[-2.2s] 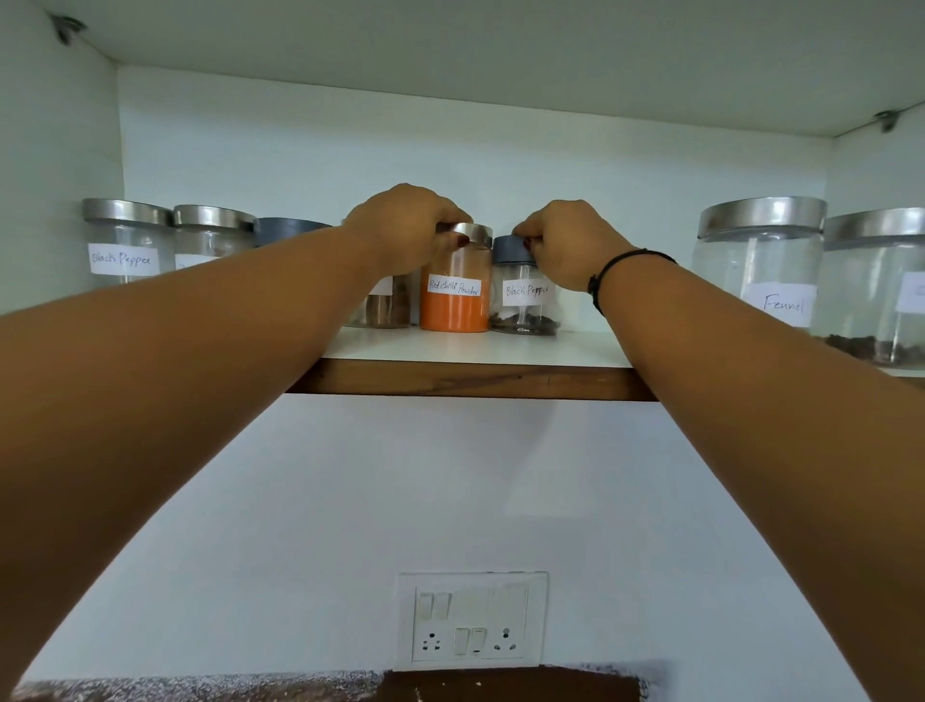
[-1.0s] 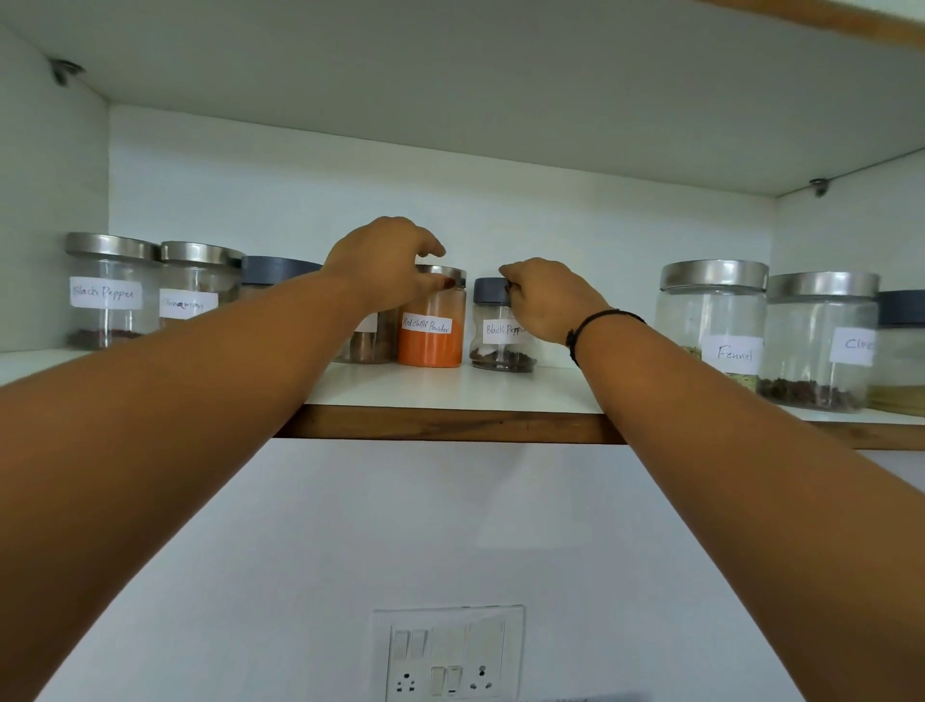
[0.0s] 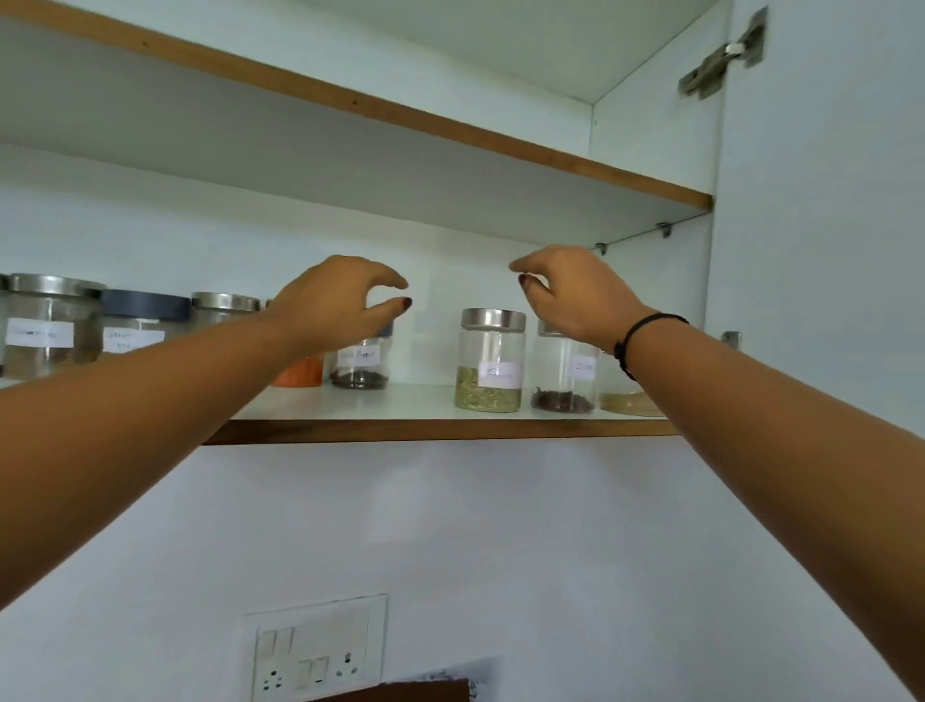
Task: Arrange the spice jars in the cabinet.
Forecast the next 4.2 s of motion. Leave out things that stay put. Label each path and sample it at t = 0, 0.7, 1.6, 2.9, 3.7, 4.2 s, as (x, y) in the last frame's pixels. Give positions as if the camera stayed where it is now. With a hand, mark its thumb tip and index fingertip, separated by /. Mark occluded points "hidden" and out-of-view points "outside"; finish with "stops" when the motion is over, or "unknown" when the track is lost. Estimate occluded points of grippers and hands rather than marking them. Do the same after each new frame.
fennel jar with steel lid: (490, 360) (499, 364) (466, 362) (450, 366) (463, 373) (535, 368)
cloves jar with steel lid: (565, 371) (564, 366) (512, 362) (478, 359) (477, 359) (483, 368)
left hand: (409, 297)/(406, 277) (508, 327)/(495, 318) (470, 325)/(462, 318) (447, 330)/(438, 324) (446, 324)/(441, 303) (508, 329)/(496, 305)
right hand: (528, 274)/(513, 260) (570, 321)/(561, 322) (508, 318)/(505, 317) (469, 323)/(475, 325) (472, 329)/(478, 317) (553, 313)/(555, 305)

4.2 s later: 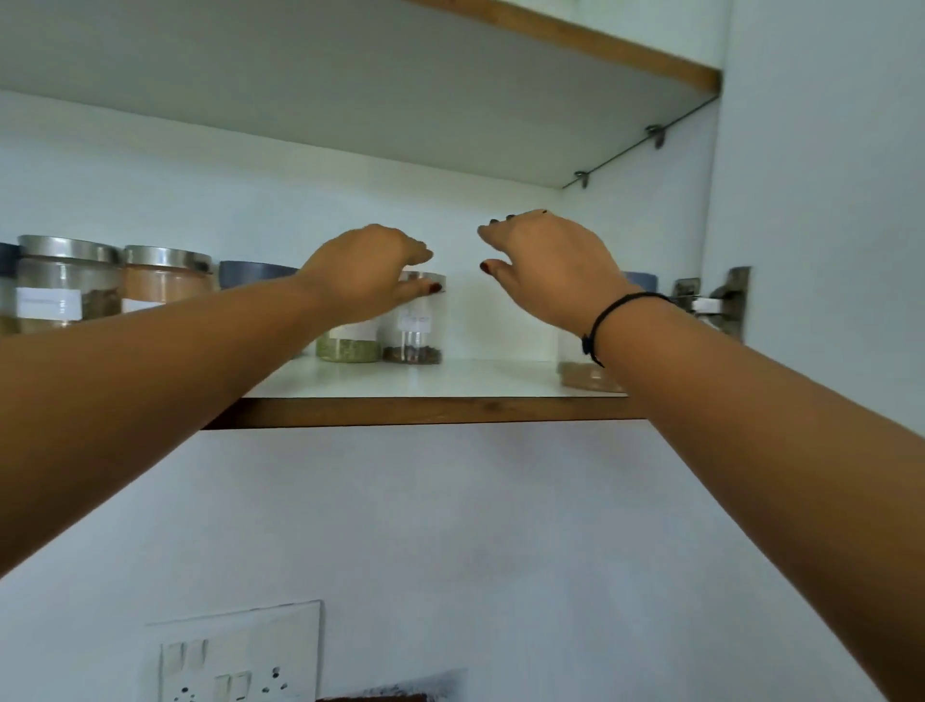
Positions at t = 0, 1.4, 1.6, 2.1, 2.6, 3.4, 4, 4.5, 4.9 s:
coriander powder jar with grey lid: (596, 350) (529, 331) (515, 330) (486, 330) (477, 330) (479, 328) (469, 321) stops
left hand: (434, 277)/(426, 248) (508, 285)/(506, 288) (499, 286)/(491, 291) (469, 297)/(467, 288) (469, 287)/(462, 290) (464, 277)/(465, 271) (476, 255)/(477, 242) (401, 192)/(407, 203) (104, 68)/(142, 101)
right hand: (487, 251)/(495, 242) (511, 301)/(529, 293) (499, 302)/(515, 294) (476, 301)/(493, 294) (473, 291)/(495, 292) (470, 286)/(478, 268) (489, 290)/(491, 258) (408, 232)/(407, 237) (89, 163)/(123, 208)

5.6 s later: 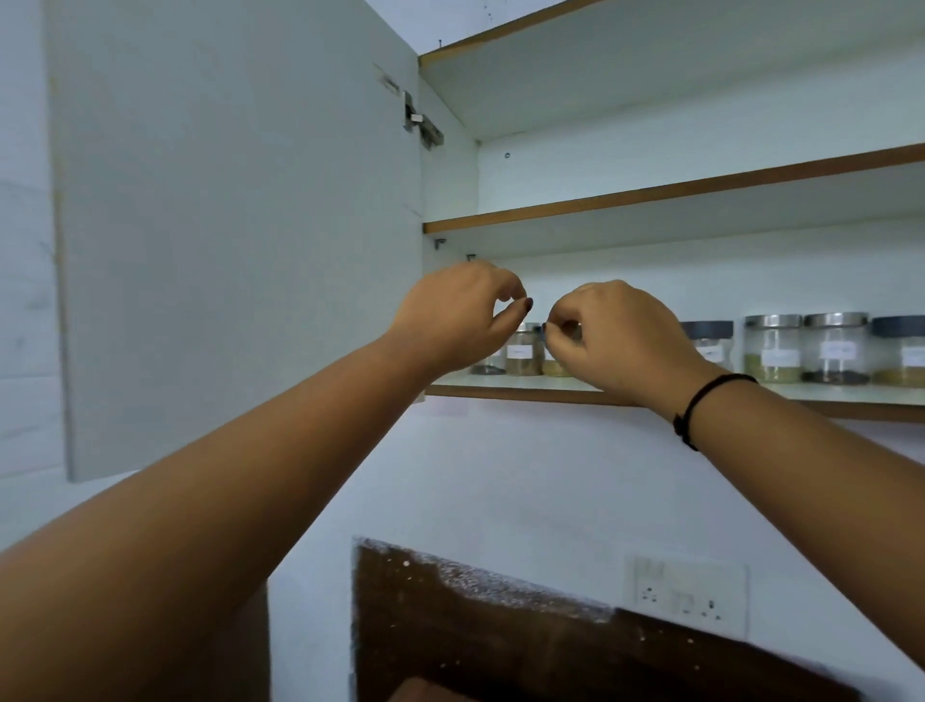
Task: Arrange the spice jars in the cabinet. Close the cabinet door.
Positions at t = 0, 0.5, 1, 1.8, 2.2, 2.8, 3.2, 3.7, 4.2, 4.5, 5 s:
wooden cabinet door: (246, 217) (246, 217) (246, 217) (245, 209) (263, 216) (397, 207) (485, 202) (547, 222) (594, 243) (618, 250) (644, 249)
left hand: (529, 290)/(523, 293) (321, 269)/(336, 262) (78, 277)/outside (78, 321)/(89, 301) (154, 311)/(169, 298) (445, 349)/(417, 268) (602, 349)/(563, 263) (690, 359)/(652, 279) (712, 355)/(686, 294) (717, 355)/(688, 298) (712, 354)/(686, 302)
right hand: (550, 320)/(556, 340) (323, 366)/(336, 386) (152, 451)/(154, 491) (184, 444)/(144, 473) (248, 462)/(211, 483) (457, 489)/(410, 482) (534, 494)/(536, 475) (648, 465)/(622, 460) (681, 443)/(658, 444) (686, 436)/(665, 432) (687, 428)/(670, 423)

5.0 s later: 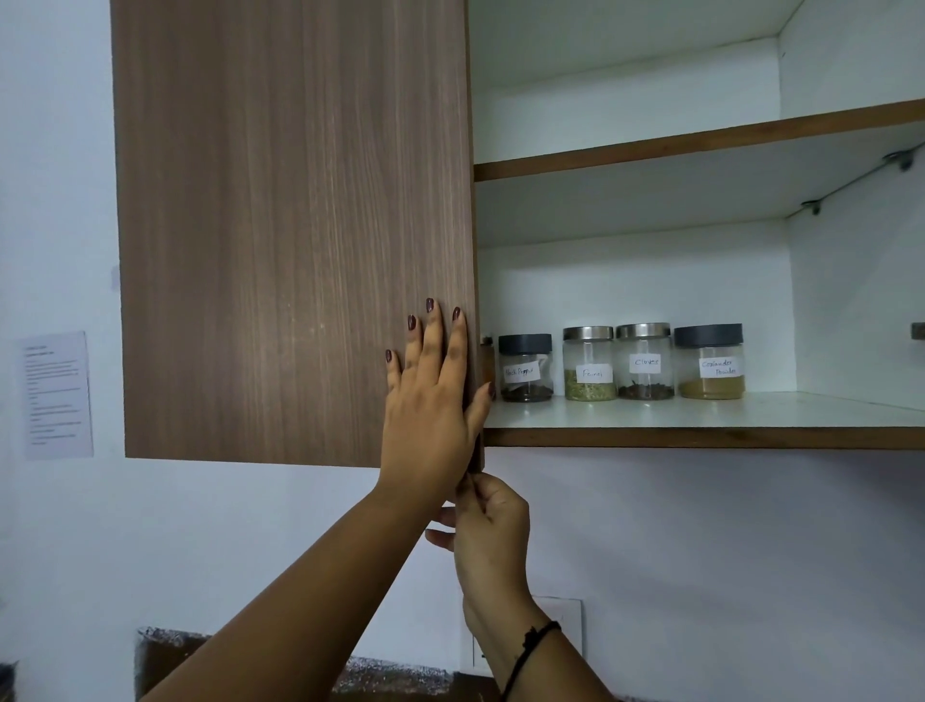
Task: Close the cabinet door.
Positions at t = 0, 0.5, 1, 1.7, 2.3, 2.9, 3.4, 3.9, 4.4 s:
wooden cabinet door: (296, 224) (316, 243) (316, 254) (317, 252) (259, 259) stops
left hand: (486, 377)/(453, 312) (487, 383)/(462, 320) (485, 385)/(462, 323) (487, 387)/(462, 325) (488, 390)/(461, 324) (478, 388)/(454, 325) (588, 383)/(508, 364) unknown
right hand: (459, 475)/(436, 470) (468, 470)/(442, 467) (466, 468)/(444, 461) (498, 486)/(476, 481) (631, 506)/(610, 516) (873, 588)/(824, 607) outside unknown

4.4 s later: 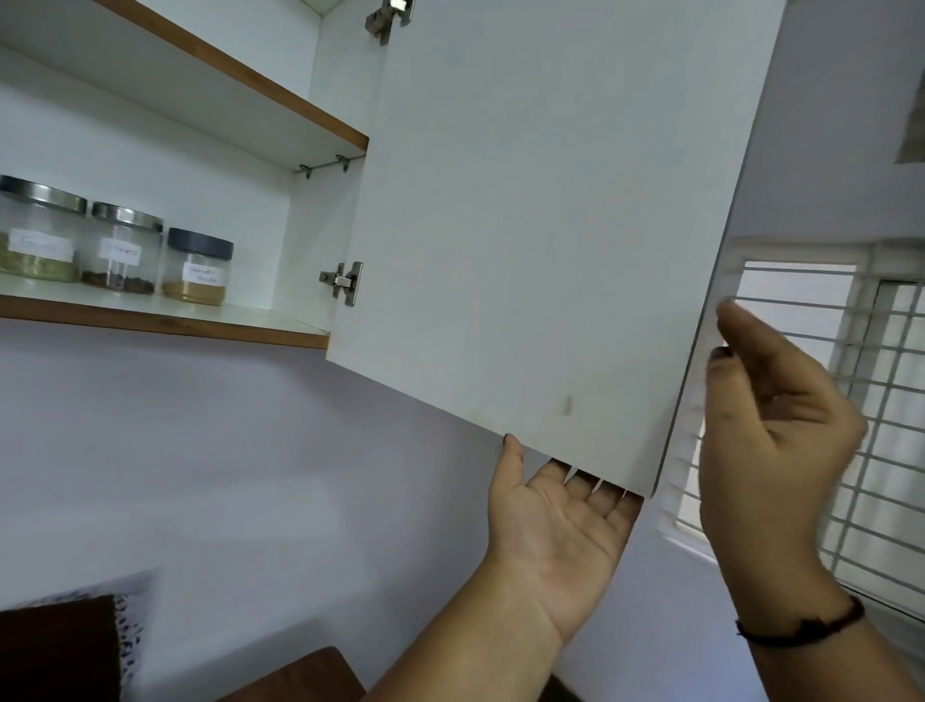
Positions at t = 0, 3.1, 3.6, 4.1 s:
wooden cabinet door: (549, 210) hidden hidden (183, 87)

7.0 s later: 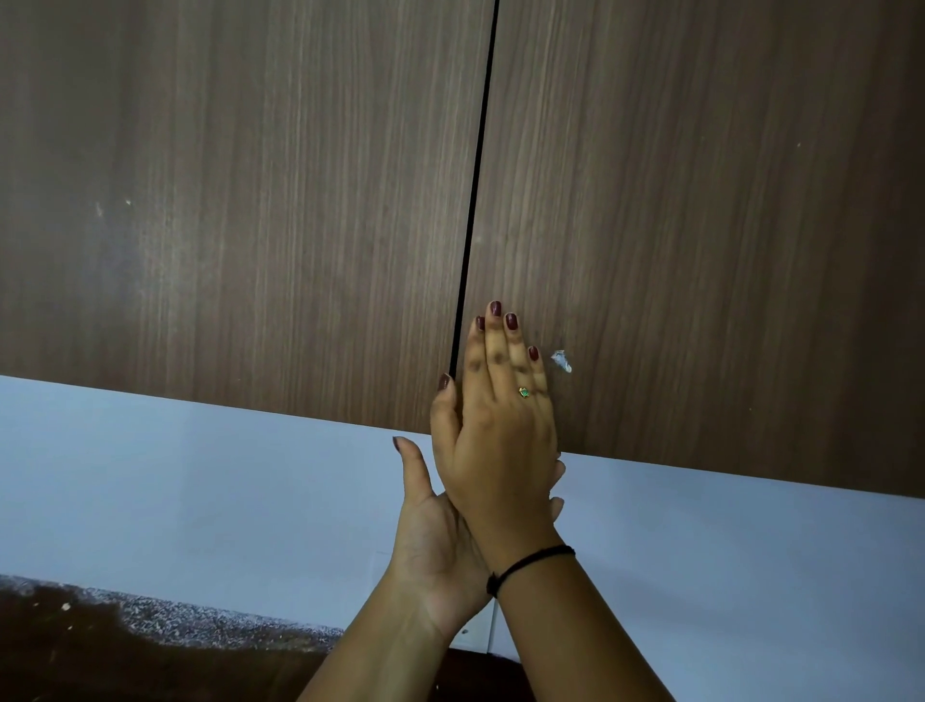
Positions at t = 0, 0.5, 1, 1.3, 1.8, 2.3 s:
wooden cabinet door: (701, 224) (677, 238) (710, 201) (798, 176) (798, 176) hidden
right hand: (459, 378)/(488, 320) (446, 385)/(488, 329) (439, 384)/(485, 326) (431, 394)/(485, 331) (436, 433)/(484, 362) unknown

